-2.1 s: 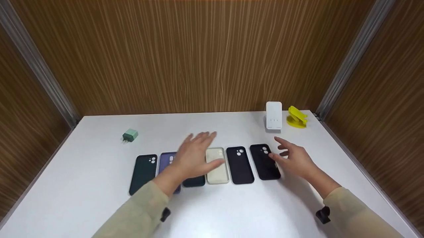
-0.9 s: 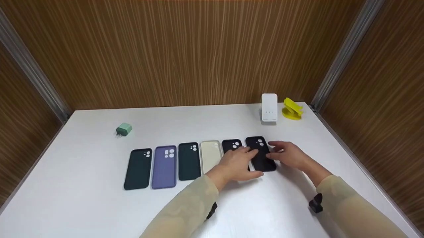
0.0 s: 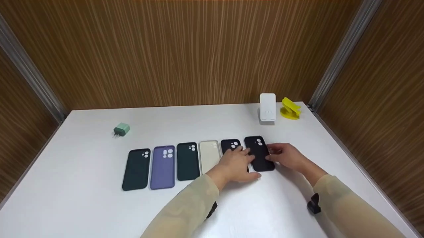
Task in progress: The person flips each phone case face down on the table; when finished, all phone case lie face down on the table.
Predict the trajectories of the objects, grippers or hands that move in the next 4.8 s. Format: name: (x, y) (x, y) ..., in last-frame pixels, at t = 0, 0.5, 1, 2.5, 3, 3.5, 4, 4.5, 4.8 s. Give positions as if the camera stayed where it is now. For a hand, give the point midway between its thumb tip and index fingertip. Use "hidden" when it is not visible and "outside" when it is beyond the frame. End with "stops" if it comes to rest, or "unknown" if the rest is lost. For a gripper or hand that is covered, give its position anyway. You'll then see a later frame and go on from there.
left hand: (261, 163) (260, 163) (259, 164) (267, 153) (265, 150) (264, 149) (261, 145) (258, 145) (257, 146)
right hand: (269, 150) (270, 148) (269, 143) (267, 142) (266, 142) (263, 142) (261, 143) stops

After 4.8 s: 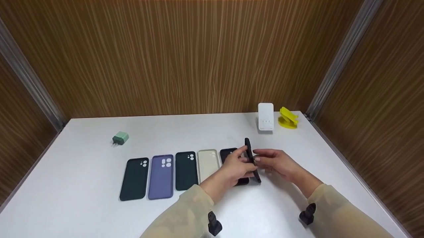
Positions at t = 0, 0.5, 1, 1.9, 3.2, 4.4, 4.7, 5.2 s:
left hand: (255, 155) (255, 154) (253, 154) (255, 157) (254, 160) (229, 161) (229, 164) (230, 167)
right hand: (258, 154) (260, 152) (266, 151) (268, 152) (267, 156) (251, 153) (248, 156) (246, 159)

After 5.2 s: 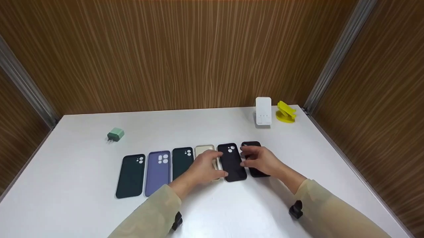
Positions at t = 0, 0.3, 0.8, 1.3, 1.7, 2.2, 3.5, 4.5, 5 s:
left hand: (228, 162) (229, 163) (230, 166) (230, 166) (230, 166) (235, 159) (238, 154) (237, 154) (233, 153)
right hand: (244, 154) (244, 155) (243, 157) (244, 153) (245, 151) (245, 151) (241, 148) (235, 147) (234, 148)

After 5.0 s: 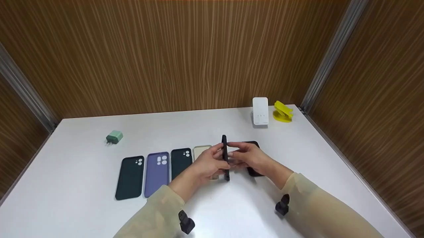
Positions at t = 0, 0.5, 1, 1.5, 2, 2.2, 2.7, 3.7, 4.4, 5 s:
left hand: (231, 153) (230, 152) (226, 151) (226, 152) (226, 148) (225, 149) (226, 149) (227, 152) (225, 152) (221, 145)
right hand: (232, 148) (230, 147) (235, 144) (237, 145) (238, 144) (240, 144) (241, 145) stops

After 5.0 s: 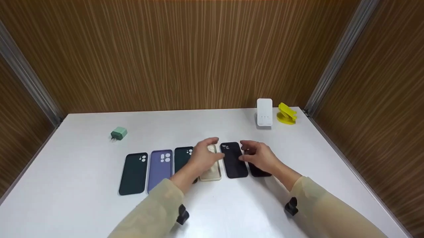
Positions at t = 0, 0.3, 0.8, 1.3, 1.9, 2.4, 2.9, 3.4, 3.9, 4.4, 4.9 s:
left hand: (225, 145) (210, 145) (205, 157) (206, 162) (207, 165) (207, 165) (206, 165) (206, 165) (207, 165) (208, 164) (212, 163)
right hand: (244, 148) (236, 147) (225, 152) (222, 155) (220, 156) (220, 156) (220, 155) (222, 152) stops

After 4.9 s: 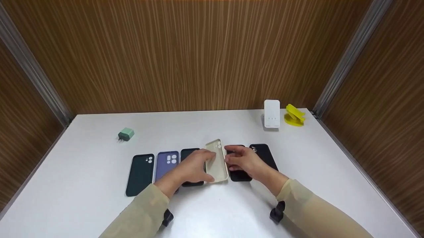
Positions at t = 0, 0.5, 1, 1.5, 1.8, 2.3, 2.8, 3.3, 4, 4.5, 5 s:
left hand: (219, 165) (221, 163) (223, 160) (224, 158) (222, 155) (221, 153) (217, 152) (215, 152) (212, 150) (212, 151) (210, 154)
right hand: (229, 152) (228, 152) (225, 151) (223, 150) (222, 150) (221, 151) (219, 152) (221, 150) (226, 147) stops

